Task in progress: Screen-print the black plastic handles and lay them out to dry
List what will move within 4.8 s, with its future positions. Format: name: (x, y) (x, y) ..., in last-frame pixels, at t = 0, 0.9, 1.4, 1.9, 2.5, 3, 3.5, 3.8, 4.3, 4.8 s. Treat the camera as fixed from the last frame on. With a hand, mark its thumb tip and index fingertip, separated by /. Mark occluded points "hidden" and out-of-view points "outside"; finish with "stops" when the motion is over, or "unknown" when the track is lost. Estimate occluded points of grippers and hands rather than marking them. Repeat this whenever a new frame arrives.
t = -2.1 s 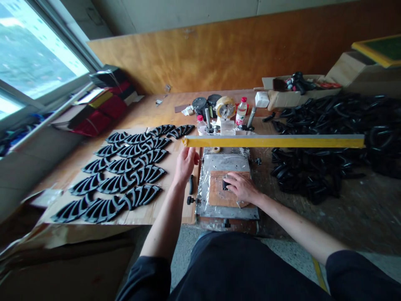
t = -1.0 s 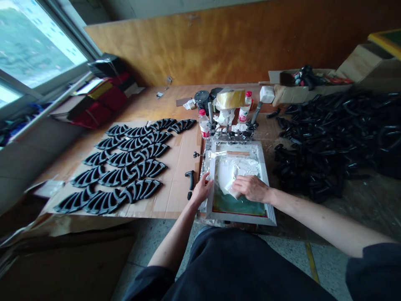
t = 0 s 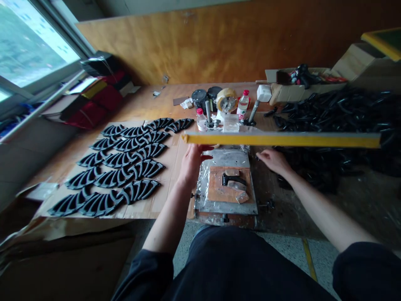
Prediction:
screen-printing frame with yellow edge: (257, 140) (245, 141) (254, 137) (244, 179) (237, 179) (238, 179) (253, 150) (258, 136) stops
small ink-covered squeegee: (231, 125) (231, 125) (231, 125) (231, 125) (232, 185) (235, 179) (233, 123) stops
black plastic handle: (234, 179) (181, 182) (181, 183) (181, 183) (181, 183) (181, 183) (181, 183) (181, 183) (181, 183) (185, 185)
black plastic handle: hidden (289, 158) (230, 178) hidden hidden hidden (233, 179) (234, 177) (170, 190) (172, 189)
black plastic handle: hidden hidden hidden hidden hidden hidden hidden hidden (294, 165) (245, 175)
left hand: (191, 136)/(206, 138) (186, 184)/(184, 190) (196, 146)/(200, 152) (204, 168)/(209, 168) (211, 182)/(208, 175) (211, 181)/(208, 175) (191, 140)/(206, 141) (217, 163)/(224, 166) (179, 186)/(181, 194) (187, 178)/(185, 184)
right hand: (256, 154)/(260, 157) (284, 159)/(287, 157) (220, 192)/(220, 177) (263, 158)/(262, 155) (238, 185)/(235, 188) (234, 182)/(229, 181) (266, 145)/(265, 145) (236, 180)/(238, 180) (286, 166)/(290, 163) (250, 176)/(250, 174)

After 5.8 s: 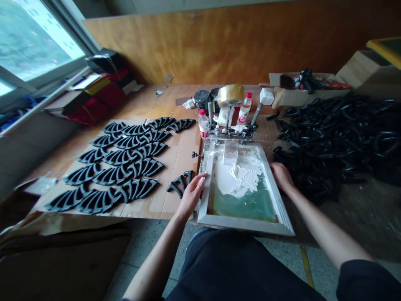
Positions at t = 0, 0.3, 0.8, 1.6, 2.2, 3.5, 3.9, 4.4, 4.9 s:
screen-printing frame with yellow edge: (241, 182) (237, 182) (236, 182) (252, 157) (250, 142) (243, 183) (237, 182) (237, 182) (241, 184)
small ink-covered squeegee: (231, 152) (230, 156) (233, 182) (232, 130) (232, 130) (232, 130) (228, 161) (229, 181) (232, 124)
black plastic handle: hidden hidden hidden (232, 183) (201, 190) (169, 193) stops
left hand: (204, 179)/(208, 176) (209, 186)/(206, 178) (209, 186)/(207, 179) (191, 144)/(205, 146) (198, 185)/(203, 191) (200, 174)/(206, 171) (208, 186)/(207, 179) (208, 186)/(207, 181) (205, 179)/(207, 174)
right hand: (263, 164)/(263, 161) (232, 160)/(231, 150) (238, 184)/(232, 187) (266, 152)/(263, 156) (256, 176)/(247, 177) (259, 170)/(259, 168) (229, 166)/(228, 161) (237, 183)/(229, 184) (240, 148)/(238, 135)

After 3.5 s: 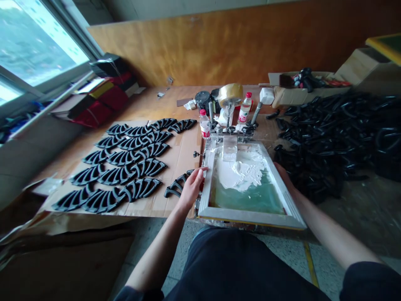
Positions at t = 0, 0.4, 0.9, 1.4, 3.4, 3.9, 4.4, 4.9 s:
screen-printing frame with yellow edge: (244, 181) (239, 180) (239, 181) (243, 181) (259, 138) (259, 138) (245, 181) (238, 180)
small ink-covered squeegee: (229, 149) (230, 159) (231, 178) (232, 123) (232, 123) (232, 123) (232, 123) (229, 176)
black plastic handle: hidden hidden hidden hidden (274, 161) (230, 179) hidden hidden
left hand: (203, 171)/(208, 169) (211, 184)/(209, 178) (210, 184)/(209, 179) (207, 177)/(209, 172) (174, 194)/(174, 205) (191, 145)/(196, 151) (206, 172)/(210, 170) (211, 184)/(208, 176)
right hand: (260, 168)/(260, 166) (230, 165)/(229, 159) (238, 180)/(231, 182) (241, 146)/(239, 134) (269, 165)/(271, 157) (232, 183)/(226, 178) (272, 158)/(268, 155) (233, 177)/(231, 178)

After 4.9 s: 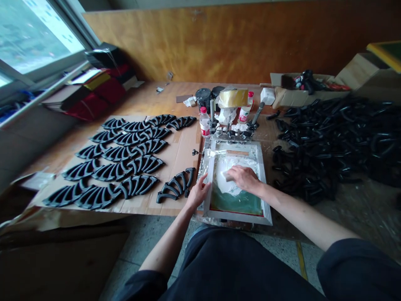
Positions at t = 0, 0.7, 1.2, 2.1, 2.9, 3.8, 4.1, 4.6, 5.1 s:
screen-printing frame with yellow edge: (237, 180) (237, 181) (260, 147) (232, 134) stops
small ink-covered squeegee: (228, 176) (231, 166) (234, 126) stops
fan-shaped bunch of black handles: hidden hidden (170, 187) (170, 187) (170, 184) (170, 180) (171, 179) (158, 155) (182, 134)
left hand: (210, 184)/(207, 175) (210, 182)/(207, 175) (197, 137)/(210, 141) (176, 197)/(176, 193) (176, 193)/(174, 188) (183, 187)/(177, 181) (186, 186)/(180, 181) (171, 163)/(166, 158) (191, 140)/(188, 138)
right hand: (232, 177)/(230, 178) (230, 171)/(225, 164) (259, 157)/(260, 159) (192, 182)/(192, 181) (183, 181)/(188, 177) (183, 178)/(186, 174) (183, 178)/(186, 175) (179, 180)/(180, 170) (186, 194)/(185, 180)

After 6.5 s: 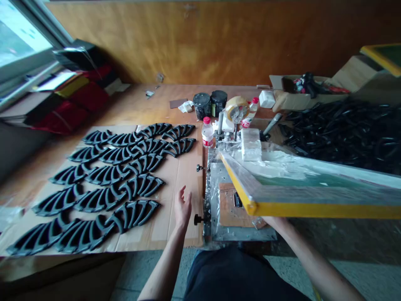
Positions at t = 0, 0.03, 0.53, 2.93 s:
black plastic handle: (241, 201) (241, 202) (239, 211) (192, 214)
left hand: (189, 193)/(186, 187) (192, 194)/(189, 189) (252, 206)/(256, 210) unknown
right hand: (249, 198)/(244, 195) (251, 199)/(247, 196) (257, 214)/(251, 208) (283, 172)/(279, 167)

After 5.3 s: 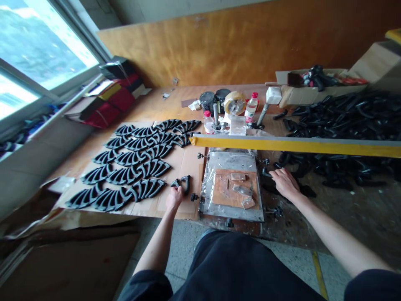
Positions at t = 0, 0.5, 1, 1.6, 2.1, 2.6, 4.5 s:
screen-printing frame with yellow edge: (269, 145) (269, 145) (248, 185) (243, 183) (244, 184) (267, 144) (247, 184)
small ink-covered squeegee: (237, 126) (237, 126) (237, 126) (239, 192) (237, 174) (238, 128) (238, 128)
black plastic handle: (268, 170) (234, 183) hidden hidden hidden (239, 184) (239, 184)
left hand: (181, 186)/(180, 190) (197, 151)/(199, 156) (213, 179)/(213, 173) (216, 185)/(213, 178) (216, 184)/(212, 176) (199, 145)/(212, 145) (212, 182)/(212, 177)
right hand: (275, 178)/(270, 175) (235, 184)/(234, 179) (273, 160)/(271, 155) (246, 189)/(240, 192) (237, 179)/(231, 173) unknown

